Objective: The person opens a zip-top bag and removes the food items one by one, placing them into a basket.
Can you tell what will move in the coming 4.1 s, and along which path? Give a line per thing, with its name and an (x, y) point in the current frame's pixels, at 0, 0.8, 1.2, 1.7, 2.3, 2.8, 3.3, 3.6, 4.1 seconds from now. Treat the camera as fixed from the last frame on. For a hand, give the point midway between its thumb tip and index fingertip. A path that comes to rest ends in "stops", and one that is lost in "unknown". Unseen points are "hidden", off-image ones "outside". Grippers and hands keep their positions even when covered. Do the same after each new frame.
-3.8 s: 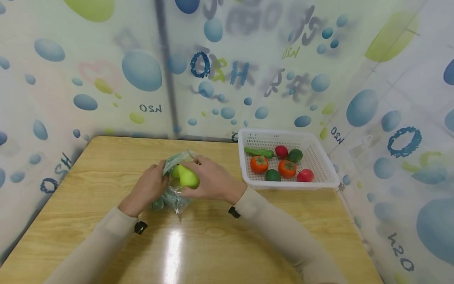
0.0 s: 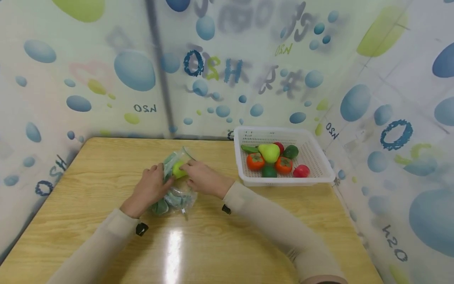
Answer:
green pear: (180, 170) (180, 171) (182, 173) (184, 172) (184, 171) (186, 168) (207, 156) (229, 147) (251, 142)
left hand: (163, 172) (166, 173) (171, 176) (163, 181) (162, 182) stops
right hand: (180, 175) (178, 170) (180, 171) (180, 173) (179, 172) (181, 168) (201, 156) (221, 146) (246, 139)

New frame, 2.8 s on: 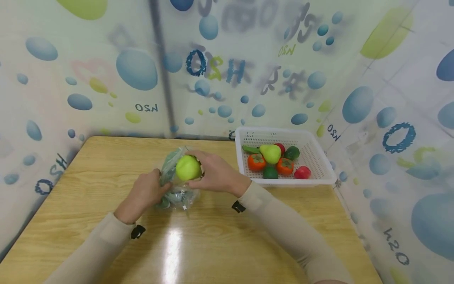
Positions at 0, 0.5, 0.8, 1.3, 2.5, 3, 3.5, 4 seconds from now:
green pear: (188, 168) (209, 156) (231, 147) (253, 143) (248, 147) stops
right hand: (182, 169) (202, 156) (223, 147) (248, 140) (242, 143) (240, 137) (219, 140) (178, 177)

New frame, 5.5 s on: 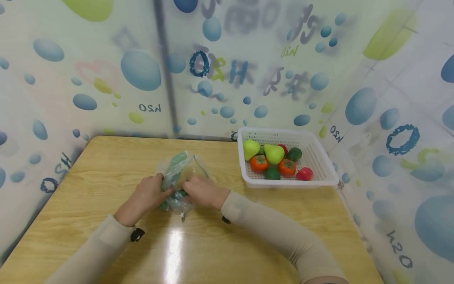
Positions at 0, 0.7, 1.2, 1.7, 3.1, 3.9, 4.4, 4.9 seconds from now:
dark green cucumber: (177, 196) (181, 189) (185, 186) (189, 181) (233, 160) (269, 158) (269, 166) (269, 167)
right hand: (180, 194) (187, 186) (194, 181) (202, 175) (247, 158) (280, 159) (280, 164) (279, 164)

